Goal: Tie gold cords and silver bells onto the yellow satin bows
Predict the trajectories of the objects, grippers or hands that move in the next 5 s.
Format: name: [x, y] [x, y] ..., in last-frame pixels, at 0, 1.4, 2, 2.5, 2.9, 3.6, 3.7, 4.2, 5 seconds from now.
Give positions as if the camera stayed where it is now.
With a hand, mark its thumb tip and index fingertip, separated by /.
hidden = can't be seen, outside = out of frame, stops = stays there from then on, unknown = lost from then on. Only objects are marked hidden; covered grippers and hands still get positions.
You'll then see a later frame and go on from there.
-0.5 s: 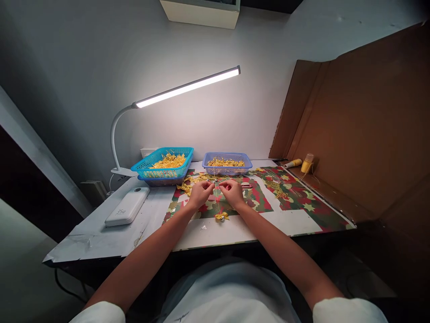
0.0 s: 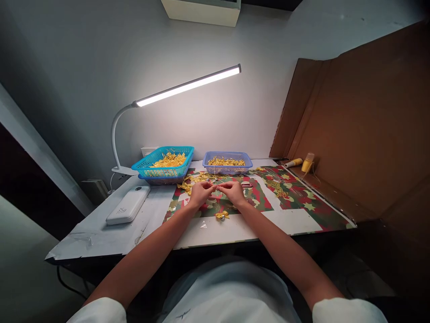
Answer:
right hand: [216, 187]/[217, 188] [217, 185]/[224, 187] [219, 182]/[225, 186] [219, 184]/[225, 187] [218, 187]/[220, 191] stops

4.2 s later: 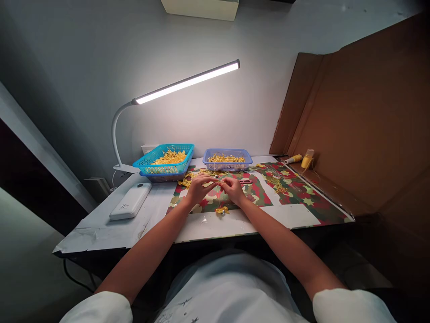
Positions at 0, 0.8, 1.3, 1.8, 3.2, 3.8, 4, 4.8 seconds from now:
yellow satin bow: [222, 210] [222, 210] [222, 210] [225, 207] [223, 192] [221, 197] [224, 200] [221, 197]
thin gold cord: [218, 190] [218, 190] [219, 194] [226, 204] [225, 192] [223, 194] [223, 195] [226, 183]
left hand: [219, 184]/[218, 183] [216, 181]/[216, 184] [219, 196]/[209, 204] [230, 211]/[218, 212] [228, 196]/[219, 199] [225, 198]/[219, 202] [224, 200]/[220, 204] [220, 198]/[214, 200]
right hand: [221, 183]/[221, 188] [220, 185]/[220, 186] [223, 186]/[225, 190] [228, 204]/[230, 206] [224, 193]/[229, 197] [224, 194]/[224, 199] [222, 195]/[230, 199] [232, 170]/[233, 173]

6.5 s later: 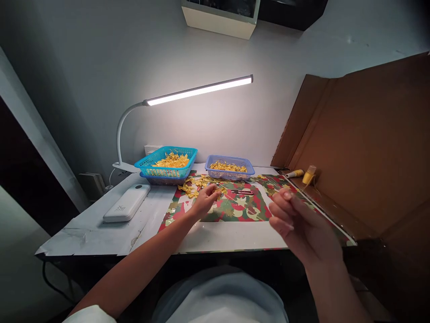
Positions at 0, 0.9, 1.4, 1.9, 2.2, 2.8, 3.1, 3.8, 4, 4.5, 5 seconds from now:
yellow satin bow: [220, 190] [221, 187] [223, 194] [222, 192] [229, 201] [218, 186] [218, 190] [219, 192] stops
thin gold cord: [249, 191] [256, 195] [242, 192] [245, 190] [238, 194] [230, 181] [224, 190] [224, 192] stops
left hand: [221, 193]/[217, 195] [220, 189]/[219, 188] [220, 193]/[219, 195] [218, 193]/[221, 191] [224, 204]/[222, 204] [217, 188]/[213, 189] [217, 191]/[212, 192] [218, 194]/[212, 195] stops
right hand: [291, 191]/[292, 203] [292, 197]/[298, 202] [257, 193]/[266, 198] [264, 190]/[272, 194] [242, 191]/[252, 194] [238, 177]/[239, 182] [228, 192]/[230, 196] [228, 195]/[229, 200] stops

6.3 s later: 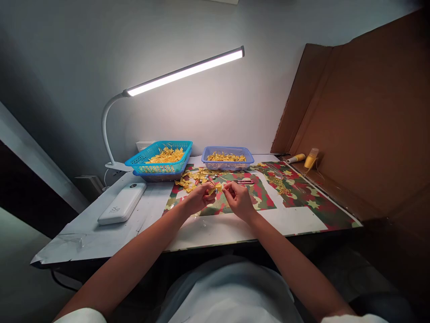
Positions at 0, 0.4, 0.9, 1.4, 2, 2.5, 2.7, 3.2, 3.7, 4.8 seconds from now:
thin gold cord: [221, 188] [221, 188] [221, 188] [219, 188] [220, 187] [221, 185] [223, 184] [233, 179] [249, 173] [222, 187]
left hand: [214, 188]/[211, 189] [214, 189]/[209, 189] [215, 189]/[209, 189] [215, 189]/[210, 189] [218, 189]/[211, 191] [221, 188]/[213, 193] [221, 189]/[216, 193] stops
right hand: [223, 189]/[225, 194] [225, 190]/[224, 194] [223, 190]/[225, 195] [219, 190]/[222, 194] [222, 190]/[220, 190] [220, 187]/[218, 188] [224, 183]/[222, 186] [252, 161]/[249, 166] [307, 133]/[296, 144] [225, 183]/[226, 188]

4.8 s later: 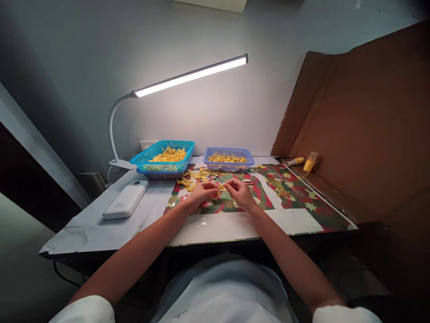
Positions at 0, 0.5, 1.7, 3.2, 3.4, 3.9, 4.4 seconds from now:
right hand: [225, 182]/[226, 188] [224, 193]/[224, 195] stops

